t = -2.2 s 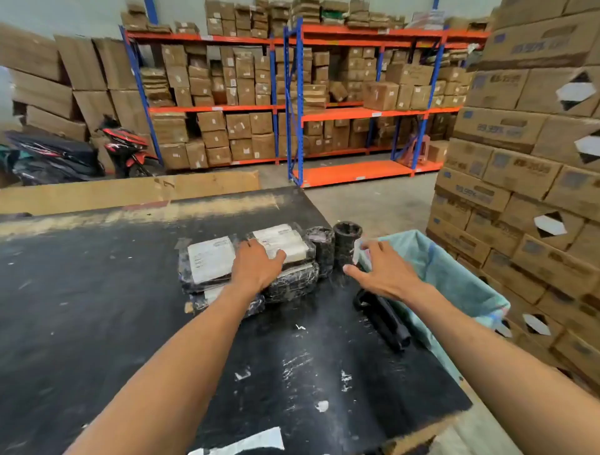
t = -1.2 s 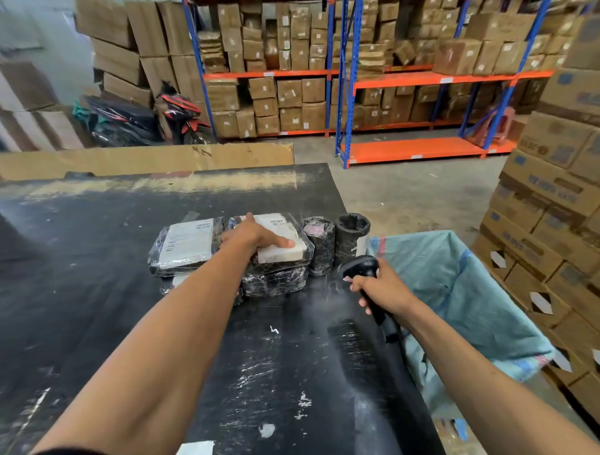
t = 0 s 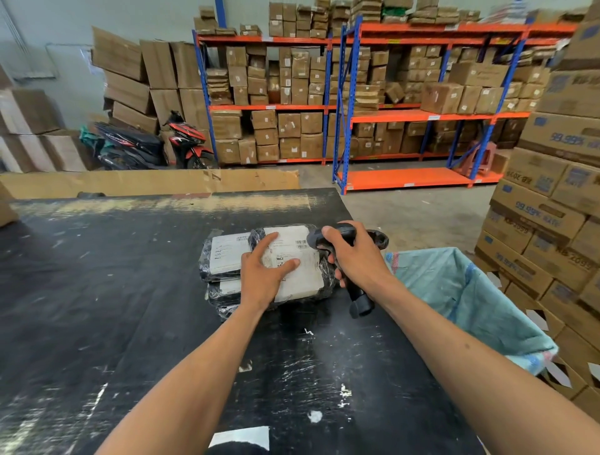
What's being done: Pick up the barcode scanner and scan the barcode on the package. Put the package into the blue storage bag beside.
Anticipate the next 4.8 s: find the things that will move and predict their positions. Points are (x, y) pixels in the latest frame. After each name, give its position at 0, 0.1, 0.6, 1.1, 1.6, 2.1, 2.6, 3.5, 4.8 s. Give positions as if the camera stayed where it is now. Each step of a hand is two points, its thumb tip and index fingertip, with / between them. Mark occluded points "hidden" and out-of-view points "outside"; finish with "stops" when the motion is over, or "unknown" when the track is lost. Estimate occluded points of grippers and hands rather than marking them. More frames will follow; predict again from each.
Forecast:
black barcode scanner: (347, 267) (342, 269) (329, 269) (329, 341) (321, 372) (312, 359) stops
black wrapped package with white label: (291, 262) (285, 262) (271, 261) (244, 261) (243, 274) (306, 269) (426, 267) (416, 315) (401, 332)
left hand: (299, 260)/(280, 234) (296, 260)/(277, 235) (283, 259)/(265, 235) (253, 254)/(232, 234) (254, 268)/(231, 245) (303, 256)/(292, 240) (411, 248)/(398, 230) (410, 290)/(391, 269) (409, 294)/(392, 271)
right hand: (324, 226)/(334, 227) (320, 226)/(330, 227) (306, 226)/(320, 224) (304, 299)/(320, 296) (296, 330)/(320, 327) (336, 262)/(351, 240) (428, 274)/(438, 248) (415, 318)/(417, 301) (402, 334)/(407, 321)

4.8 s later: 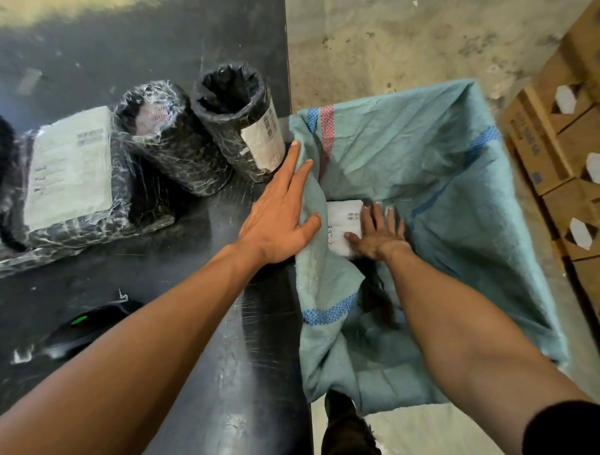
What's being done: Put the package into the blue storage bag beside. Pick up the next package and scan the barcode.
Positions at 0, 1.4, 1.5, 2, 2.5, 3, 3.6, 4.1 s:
black barcode scanner: (82, 333) (82, 333) (82, 333) (115, 374) (138, 325) (104, 319) (24, 358) outside
black wrapped package with white label: (75, 174) (75, 174) (75, 174) (88, 188) (99, 202) (98, 232) (77, 253) (41, 264)
left hand: (320, 215)/(305, 159) (41, 223)/(15, 182) (71, 246)/(36, 191) (78, 259)/(54, 209) (86, 254)/outside (69, 265)/outside (48, 277)/outside outside
right hand: (347, 233)/(365, 208) (3, 333)/(86, 272) outside/(93, 294) (76, 360)/(89, 341) (87, 305)/(116, 276) (48, 285)/(81, 252) outside outside

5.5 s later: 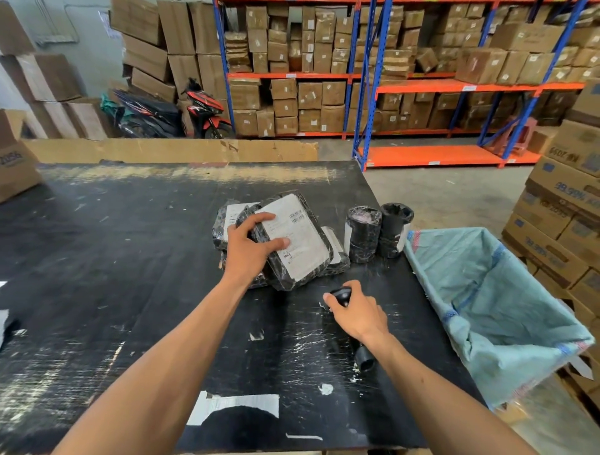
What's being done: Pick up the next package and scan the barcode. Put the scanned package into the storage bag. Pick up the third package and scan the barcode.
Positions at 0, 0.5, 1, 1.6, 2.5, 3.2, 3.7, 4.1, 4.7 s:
black wrapped package with white label: (291, 239) (360, 244) (481, 259) (468, 321) (440, 346) (436, 345) (448, 347) (448, 347) hidden
left hand: (293, 241)/(276, 217) (348, 246)/(340, 220) (457, 239)/(436, 208) (443, 282)/(419, 259) (439, 286)/(418, 260) (435, 287)/(416, 260) (433, 288)/(417, 259) (441, 287)/(415, 258) (331, 252)/(316, 240)
right hand: (325, 291)/(344, 286) (372, 248)/(382, 218) (472, 262)/(479, 231) (459, 326)/(450, 305) (420, 358)/(416, 331) (414, 363)/(410, 337) (430, 349)/(422, 326) (448, 318)/(451, 297) (367, 265)/(382, 255)

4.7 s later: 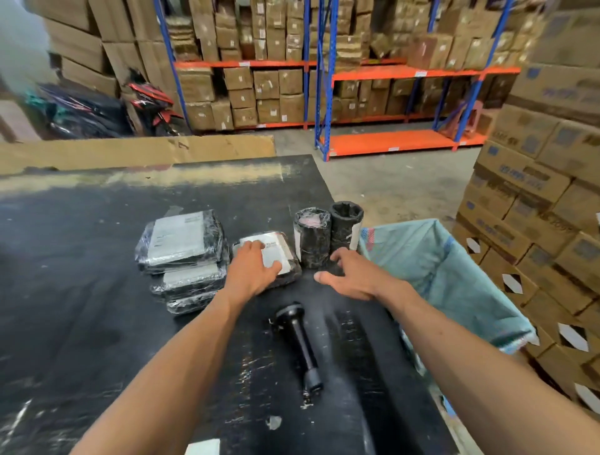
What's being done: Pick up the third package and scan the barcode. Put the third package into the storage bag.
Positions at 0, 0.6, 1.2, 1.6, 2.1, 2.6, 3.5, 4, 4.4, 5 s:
black barcode scanner: (301, 345) (307, 337) (335, 288) (346, 300) (345, 286) (332, 290) (336, 288) (320, 331) (301, 351) (292, 341)
black wrapped package with white and tan label: (268, 257) (265, 257) (279, 283) (284, 288) (293, 291) (277, 288) (269, 282) (254, 239) (252, 253) (316, 259)
left hand: (277, 263)/(262, 250) (250, 289)/(257, 265) (284, 300)/(269, 275) (302, 292)/(255, 252) (299, 296)/(285, 259) (281, 282)/(272, 255) (275, 274)/(266, 249) (258, 235)/(248, 209) (257, 248)/(247, 221) (312, 254)/(307, 224)
right hand: (314, 276)/(332, 261) (289, 337)/(294, 305) (318, 281)/(317, 264) (326, 290)/(328, 276) (329, 271)/(332, 250) (298, 254)/(310, 246) (308, 247)/(317, 242) (295, 291)/(315, 290) (271, 313)/(296, 308) (341, 261)/(353, 231)

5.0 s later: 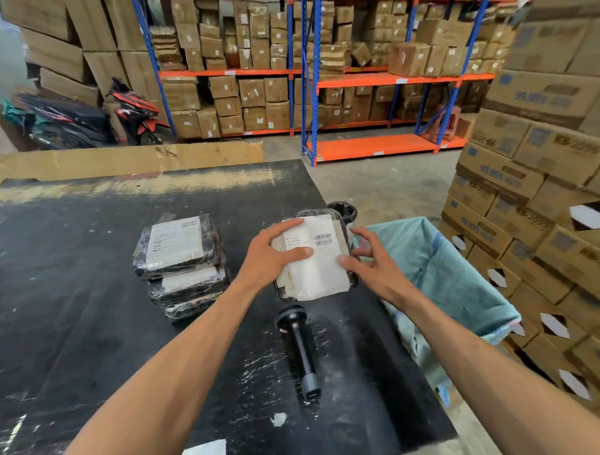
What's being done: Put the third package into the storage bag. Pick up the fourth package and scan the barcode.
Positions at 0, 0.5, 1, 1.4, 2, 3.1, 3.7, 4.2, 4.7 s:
black wrapped package with white and tan label: (314, 256) (415, 257) (409, 282) (378, 293) (375, 297) (385, 293) (385, 293) hidden hidden
black wrapped package with white label: (176, 244) (176, 244) (176, 244) (176, 244) (176, 244) (176, 244) (176, 244) (180, 241) (191, 244)
left hand: (311, 252)/(304, 223) (399, 241)/(387, 219) (382, 272)/(361, 254) (380, 274)/(360, 256) (377, 275)/(360, 256) (379, 274)/(361, 254) (334, 274)/(314, 258) (204, 233)/(182, 231) (189, 244)/(174, 228)
right hand: (338, 257)/(348, 229) (416, 259)/(420, 230) (406, 282)/(408, 269) (373, 296)/(372, 281) (359, 311)/(355, 294) (394, 294)/(397, 285) (380, 274)/(394, 262) (266, 297)/(291, 277) (273, 329)/(300, 310)

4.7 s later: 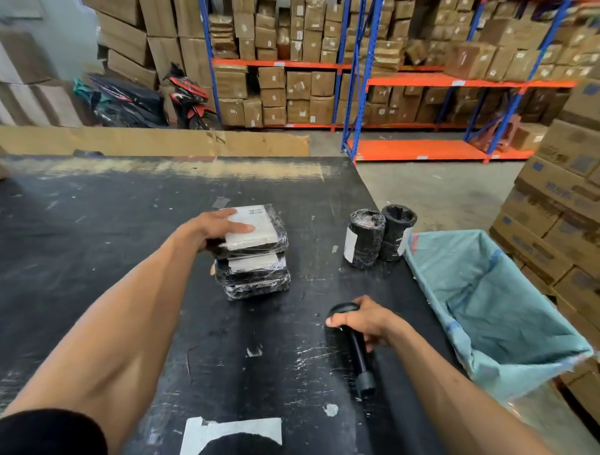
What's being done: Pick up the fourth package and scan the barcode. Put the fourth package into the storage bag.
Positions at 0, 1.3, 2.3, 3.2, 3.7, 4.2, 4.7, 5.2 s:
black barcode scanner: (355, 345) (333, 232) (336, 238) (305, 347) (299, 344) stops
black wrapped package with white label: (247, 230) (266, 225) (273, 228) (240, 226) (257, 232) (370, 248) (467, 282) (440, 364)
left hand: (256, 230)/(239, 213) (272, 234)/(254, 201) (281, 237)/(262, 202) (242, 231)/(216, 208) (265, 240)/(240, 212) (391, 253)/(377, 220) (452, 261)/(433, 243) (432, 282)/(413, 261)
right hand: (327, 323)/(352, 309) (309, 183)/(319, 187) (312, 188)/(322, 191) (279, 305)/(301, 303) (295, 289)/(316, 278) (403, 241)/(415, 212) (495, 280)/(503, 254) (453, 342)/(444, 324)

